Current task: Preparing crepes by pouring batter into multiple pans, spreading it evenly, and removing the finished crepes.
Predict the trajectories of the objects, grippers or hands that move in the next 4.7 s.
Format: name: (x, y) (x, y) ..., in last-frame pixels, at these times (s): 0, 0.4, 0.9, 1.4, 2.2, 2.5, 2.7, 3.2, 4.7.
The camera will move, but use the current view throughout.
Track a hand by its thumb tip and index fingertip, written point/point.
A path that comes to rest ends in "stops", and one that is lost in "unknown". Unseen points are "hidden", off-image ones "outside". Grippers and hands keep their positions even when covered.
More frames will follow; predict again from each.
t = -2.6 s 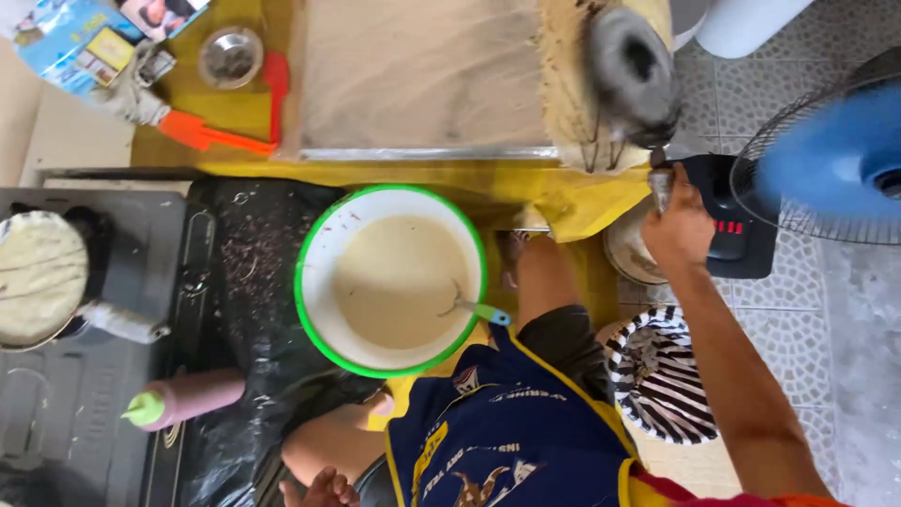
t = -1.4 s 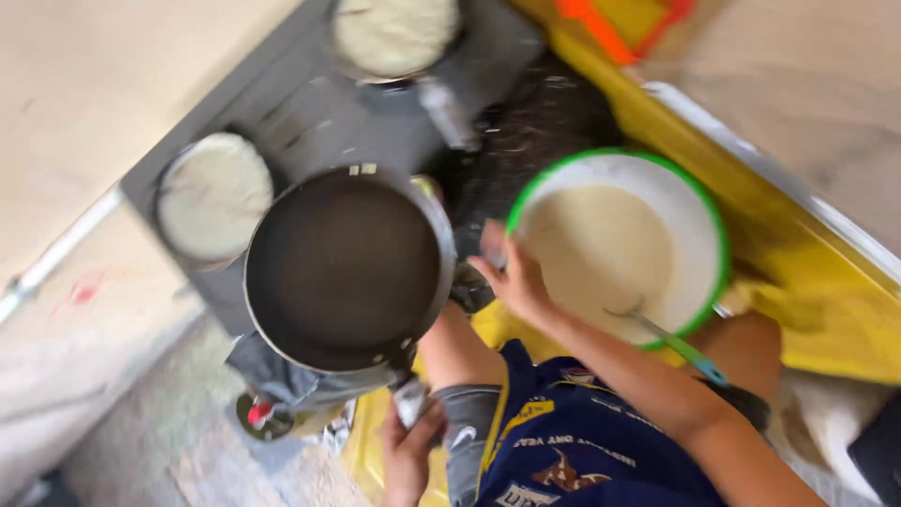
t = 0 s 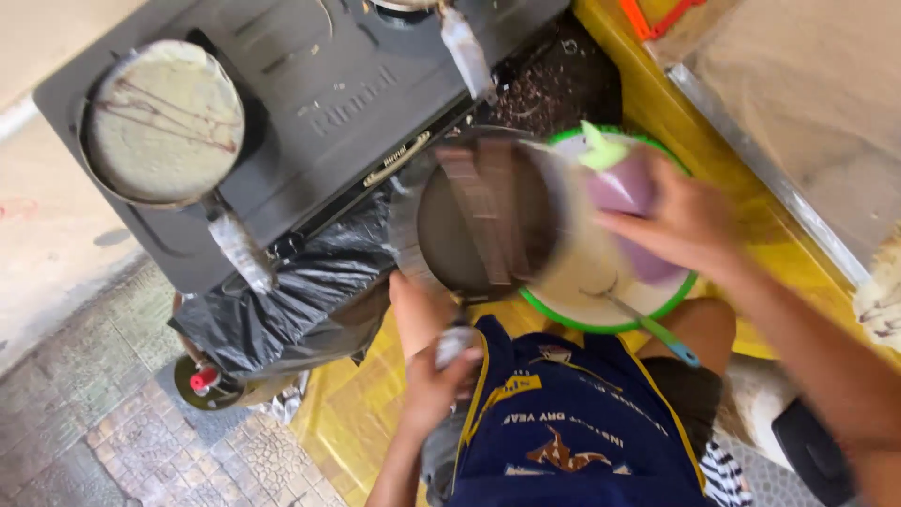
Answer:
small black frying pan with wrapped handle: (479, 218) (221, 259) (554, 226) (592, 214) (593, 205) (621, 168) (650, 210) (657, 252) (606, 236)
pink squeeze bottle with green cap: (628, 201) (411, 170) (419, 168) stops
metal ladle with green handle: (636, 318) (636, 318) (635, 292) (694, 287) (706, 221) (701, 255) (682, 252) (709, 242) (636, 300)
left hand: (474, 351)/(465, 359) (373, 391)/(370, 397) (521, 324)/(489, 336) (537, 288)/(512, 297) (554, 306)/(549, 314) (592, 288)/(582, 302) (595, 281)/(582, 303) (592, 327)/(570, 336) (515, 284)/(510, 297)
right hand: (592, 227)/(623, 158) (406, 212)/(438, 138) (677, 333)/(686, 339) (778, 347)/(767, 318) (783, 310)/(804, 272) (787, 345)/(799, 304) (762, 337)/(768, 300) (763, 334)/(775, 302) (673, 334)/(675, 339)

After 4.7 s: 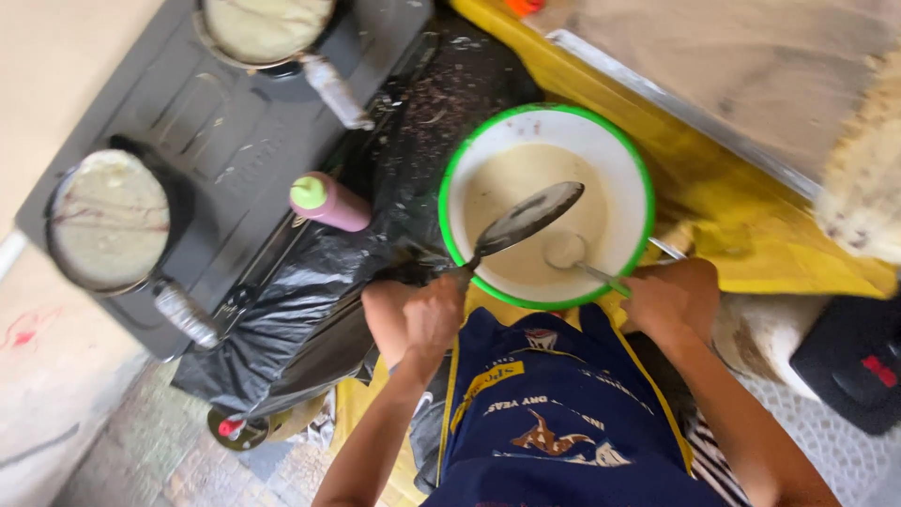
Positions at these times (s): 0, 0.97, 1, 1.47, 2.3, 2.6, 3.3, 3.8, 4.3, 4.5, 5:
small black frying pan with wrapped handle: (529, 218) (451, 106) (423, 80) outside (283, 24) stops
small black frying pan with wrapped handle: (268, 25) outside outside (702, 50) outside outside (331, 193) (231, 309) (526, 257) (543, 255) (356, 227)
pink squeeze bottle with green cap: (329, 201) (329, 201) (329, 201) (329, 201) hidden hidden hidden (352, 190) (565, 225) (629, 292) (490, 173)
metal ladle with green handle: (591, 270) (623, 285) stops
left hand: (448, 285)/(448, 298) (454, 216)/(461, 247) (439, 196)/(449, 226) (328, 59)/(354, 79) (419, 266)/(441, 273) (468, 269)/(479, 294) (494, 307)/(486, 288) (337, 400)/(344, 415) (513, 351)/(509, 369) (525, 349)/(517, 365) (407, 363)/(408, 378)
right hand: (617, 299)/(627, 303) (371, 16)/(362, 24) (407, 2)/(388, 15) (765, 206)/(715, 193) outside outside (482, 275)/(456, 286) (334, 211)/(363, 161) (579, 271)/(581, 216) (614, 307)/(634, 272) (467, 218)/(486, 147)

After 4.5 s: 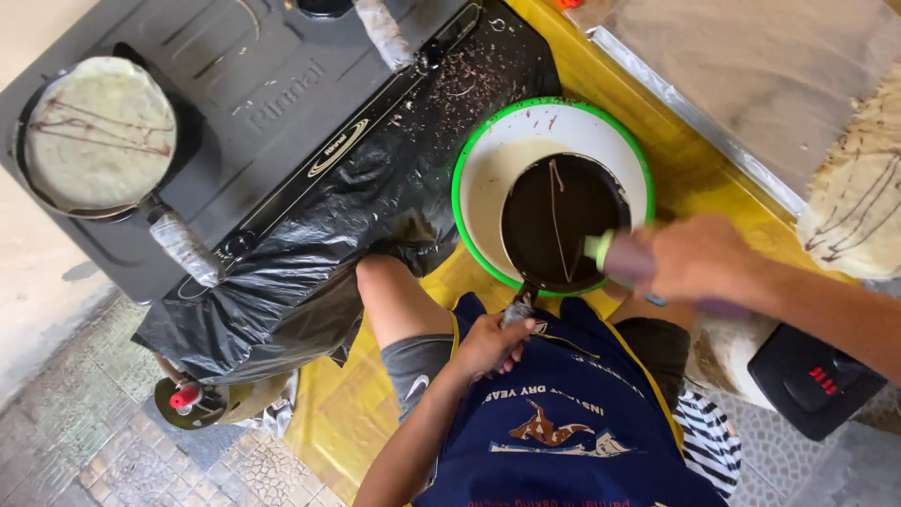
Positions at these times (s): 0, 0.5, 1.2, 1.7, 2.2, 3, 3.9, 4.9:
small black frying pan with wrapped handle: (566, 224) (387, 182) (474, 188) (508, 179) (525, 171) (531, 132) (577, 186) (550, 211)
pink squeeze bottle with green cap: (648, 265) (529, 130) (354, 153) stops
metal ladle with green handle: (652, 297) (652, 297) (585, 260) (633, 229) (611, 199) (621, 192) (671, 176) (604, 262)
left hand: (534, 319)/(522, 336) (414, 324)/(412, 340) (455, 307)/(441, 313) (473, 260)/(443, 272) (500, 241)/(492, 267) (531, 248)/(533, 268) (540, 273)/(531, 292) (478, 265)/(473, 276)
right hand: (633, 277)/(652, 247) (504, 173)/(528, 107) (563, 258)/(573, 238) (709, 252)/(704, 254) (694, 250)/(687, 216) (708, 256)/(707, 221) (730, 257)/(740, 224) (632, 279)/(629, 280)

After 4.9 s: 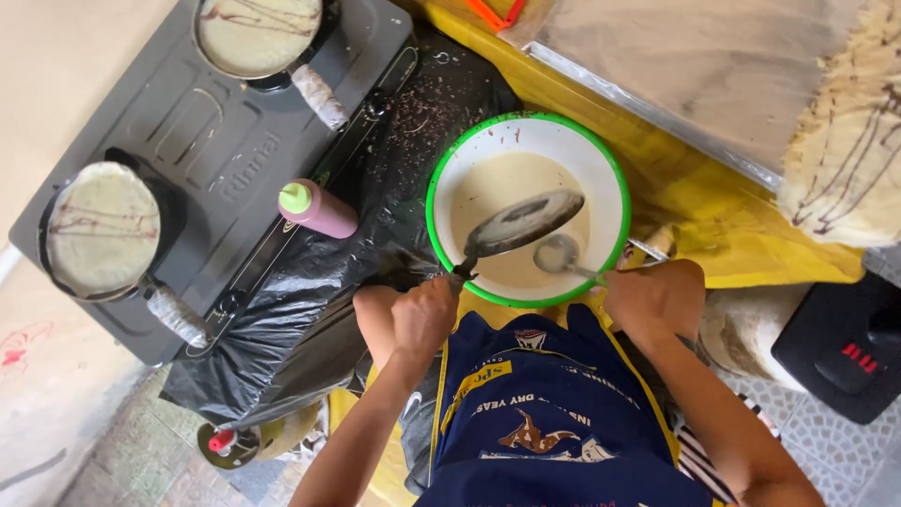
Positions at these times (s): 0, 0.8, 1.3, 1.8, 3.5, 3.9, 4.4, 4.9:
small black frying pan with wrapped handle: (525, 224) (527, 209) (491, 186) (110, 220) (110, 232) stops
small black frying pan with wrapped handle: (101, 231) (101, 231) (86, 226) (236, 74) outside (411, 157) (229, 320) (475, 241)
pink squeeze bottle with green cap: (318, 208) (318, 208) (318, 208) (318, 208) (318, 208) (318, 208) (315, 197) (511, 233)
metal ladle with green handle: (580, 269) (605, 286) stops
left hand: (444, 292)/(440, 304) (476, 294)/(479, 305) (405, 282)/(408, 291) (174, 291)/(204, 300) (449, 351)/(455, 332) (559, 297)/(541, 271) (329, 412)/(332, 422) (478, 342)/(466, 358)
right hand: (608, 283)/(609, 283) (424, 304)/(415, 281) (115, 298)/(136, 311) (386, 222)/(339, 212) outside (518, 278)/(514, 249) (303, 228)/(322, 174) (517, 262)/(517, 216)

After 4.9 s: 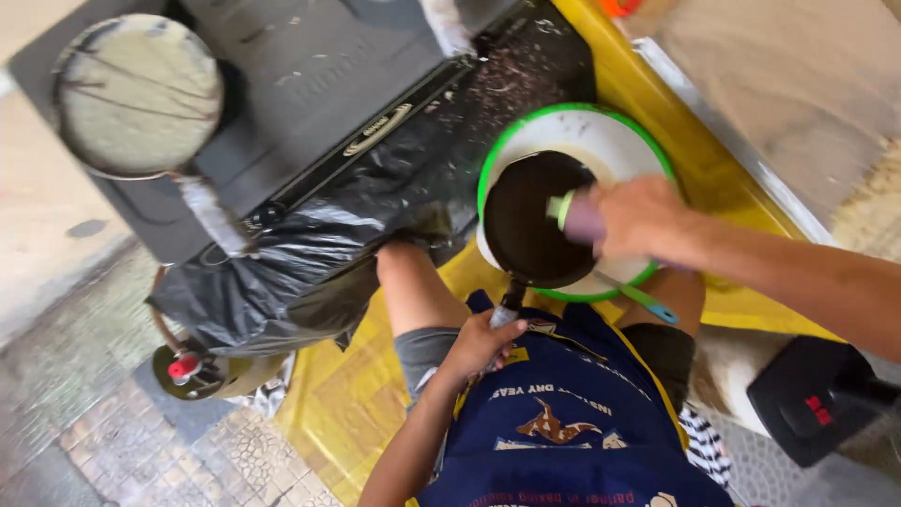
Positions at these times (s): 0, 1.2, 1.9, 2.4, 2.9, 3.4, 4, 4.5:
small black frying pan with wrapped handle: (546, 220) (299, 201) (537, 177) (587, 176) (556, 160) (629, 159) (630, 183) (601, 184)
pink squeeze bottle with green cap: (598, 220) hidden (385, 143) stops
metal ladle with green handle: (636, 297) hidden (656, 243) (661, 213) (677, 163) (658, 208) (705, 182) (703, 196)
left hand: (526, 322)/(507, 335) (395, 347)/(387, 331) (488, 260)/(455, 270) (541, 237)/(527, 262) (518, 256)/(523, 275) (581, 240)/(575, 265) (569, 265)/(556, 281) (553, 261)/(537, 276)
right hand: (594, 251)/(601, 205) (419, 200)/(438, 130) (710, 277)/(718, 292) (717, 269)/(730, 237) (735, 232)/(752, 194) (710, 272)/(732, 235) (747, 258)/(765, 230) (743, 256)/(754, 238)

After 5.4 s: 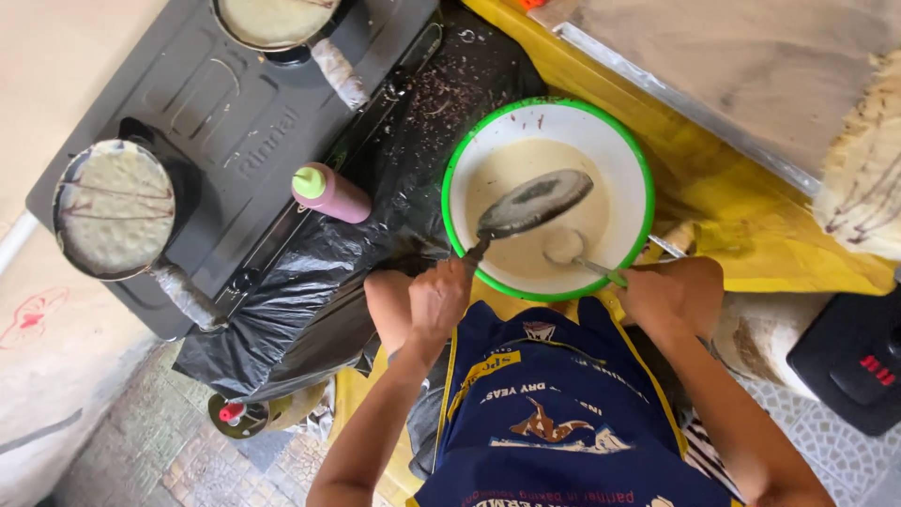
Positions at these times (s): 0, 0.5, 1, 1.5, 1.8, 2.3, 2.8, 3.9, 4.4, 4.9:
small black frying pan with wrapped handle: (279, 17) (279, 17) outside outside outside outside outside (201, 303) (463, 237) (520, 231)
small black frying pan with wrapped handle: (535, 204) (541, 197) (511, 210) outside outside outside outside outside hidden hidden
pink squeeze bottle with green cap: (331, 194) (331, 194) (331, 194) (331, 194) (331, 194) (331, 194) (331, 194) (338, 183) (521, 260) (634, 263)
metal ladle with green handle: (588, 263) (618, 272) stops
left hand: (462, 270)/(458, 284) (475, 270)/(471, 277) (499, 287)/(486, 305) (387, 105)/(398, 119) (334, 57)/(352, 73) (439, 238)/(477, 291) unknown
right hand: (609, 281)/(623, 271) (621, 195)/(626, 177) (343, 48)/(348, 73) outside (762, 144)/(704, 137) outside outside (325, 223)/(347, 153) (520, 290)/(523, 238) (620, 282)/(632, 243)

